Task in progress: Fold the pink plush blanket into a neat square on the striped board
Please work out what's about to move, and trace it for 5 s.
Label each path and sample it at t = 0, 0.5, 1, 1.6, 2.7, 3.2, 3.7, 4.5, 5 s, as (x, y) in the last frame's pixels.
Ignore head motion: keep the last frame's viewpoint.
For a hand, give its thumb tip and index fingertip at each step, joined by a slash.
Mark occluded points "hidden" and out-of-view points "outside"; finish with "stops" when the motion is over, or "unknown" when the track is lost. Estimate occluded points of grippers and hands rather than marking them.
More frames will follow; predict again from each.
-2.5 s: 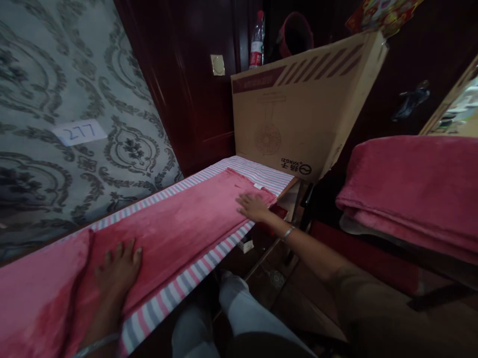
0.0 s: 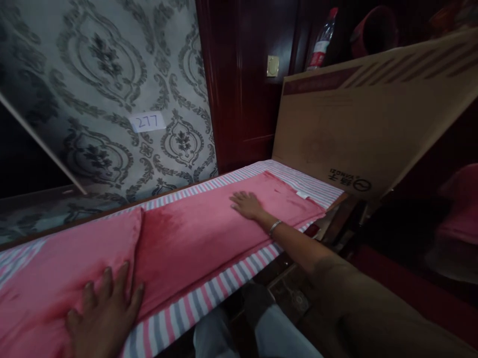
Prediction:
right hand: (232, 206)/(230, 198) (251, 192)/(251, 184) (201, 205)/(200, 197) (258, 180)/(259, 176) (272, 186)/(274, 182) (211, 236)/(207, 220) (267, 221)/(266, 209) (294, 210)/(295, 201) (296, 212)/(296, 204)

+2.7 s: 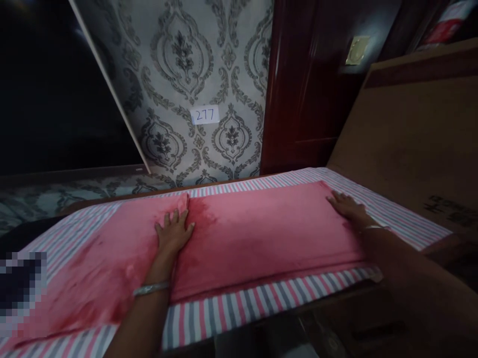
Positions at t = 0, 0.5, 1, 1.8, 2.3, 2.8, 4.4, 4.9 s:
pink plush blanket: (228, 241) (228, 241) (228, 241) (228, 241) (228, 241) (228, 241) (229, 247) (224, 251)
left hand: (192, 221)/(185, 210) (207, 227)/(202, 215) (219, 253)/(215, 234) (214, 248)/(213, 230) (218, 252)/(215, 233) (220, 262)/(217, 241) (159, 278)/(167, 265) (163, 302)/(169, 277)
right hand: (327, 195)/(330, 191) (251, 236)/(247, 218) (318, 237)/(317, 222) (361, 234)/(362, 222) (364, 238)/(364, 226) (343, 230)/(340, 219) unknown

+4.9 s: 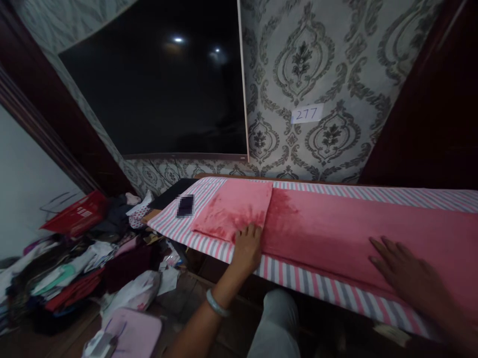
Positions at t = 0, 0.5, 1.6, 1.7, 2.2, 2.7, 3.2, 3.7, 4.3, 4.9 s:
left hand: (255, 242)/(259, 230) (254, 242)/(258, 236) (253, 239)/(258, 233) (254, 240)/(259, 233) (230, 233)/(227, 220) (239, 248)/(239, 230) (241, 233)/(245, 231) (241, 226)/(241, 226) (242, 214)/(244, 212) (249, 239)/(253, 238)

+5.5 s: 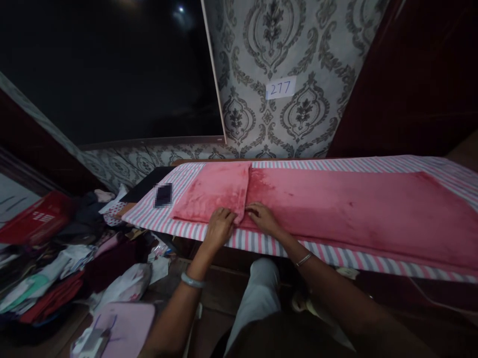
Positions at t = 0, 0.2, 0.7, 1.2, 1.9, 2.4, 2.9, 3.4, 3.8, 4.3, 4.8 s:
left hand: (232, 224)/(237, 220) (230, 224)/(238, 217) (212, 187)/(216, 182) (228, 216)/(234, 215) (231, 228)/(235, 218) (235, 222)/(235, 221) (237, 223)/(239, 220) (218, 222)/(220, 213) (207, 219)/(212, 214) (218, 232)/(228, 220) (236, 205)/(232, 191)
right hand: (250, 215)/(242, 212) (250, 214)/(242, 212) (250, 215)/(242, 212) (250, 214)/(242, 211) (250, 214)/(242, 211) (250, 215)/(242, 211) (241, 227)/(231, 214) (239, 218)/(234, 213) (241, 220)/(234, 222) (241, 226)/(231, 225) (250, 194)/(244, 193)

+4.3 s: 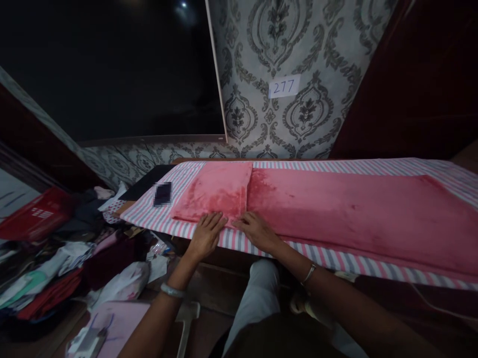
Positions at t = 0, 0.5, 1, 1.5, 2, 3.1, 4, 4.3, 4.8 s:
left hand: (217, 233)/(228, 220) (235, 205)/(232, 191) (238, 211)/(238, 195) (238, 213)/(239, 195) (239, 212)/(238, 194) (208, 195)/(201, 186) (208, 208)/(209, 197) (210, 206)/(209, 195) (247, 209)/(246, 194)
right hand: (241, 227)/(231, 225) (250, 194)/(244, 193) (247, 164)/(248, 158) (246, 165)/(246, 158) (234, 173)/(233, 166) unknown

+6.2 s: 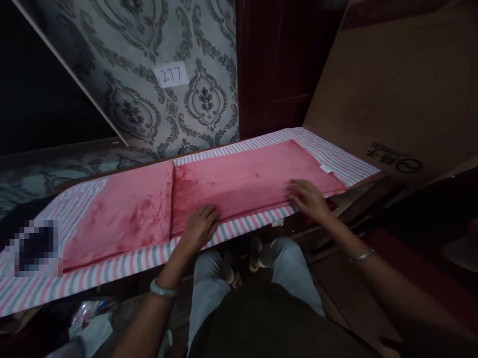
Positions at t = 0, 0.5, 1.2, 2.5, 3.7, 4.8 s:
pink plush blanket: (209, 191) (209, 191) (209, 191) (210, 188) (208, 191) (190, 198)
left hand: (217, 222)/(220, 212) (220, 217)/(225, 213) (221, 218)/(227, 211) (221, 221)/(231, 210) (219, 216)/(226, 210) unknown
right hand: (291, 195)/(288, 188) (262, 204)/(257, 204) (280, 199)/(274, 197) (329, 178)/(332, 171) (317, 158)/(320, 159) (229, 206)/(215, 190)

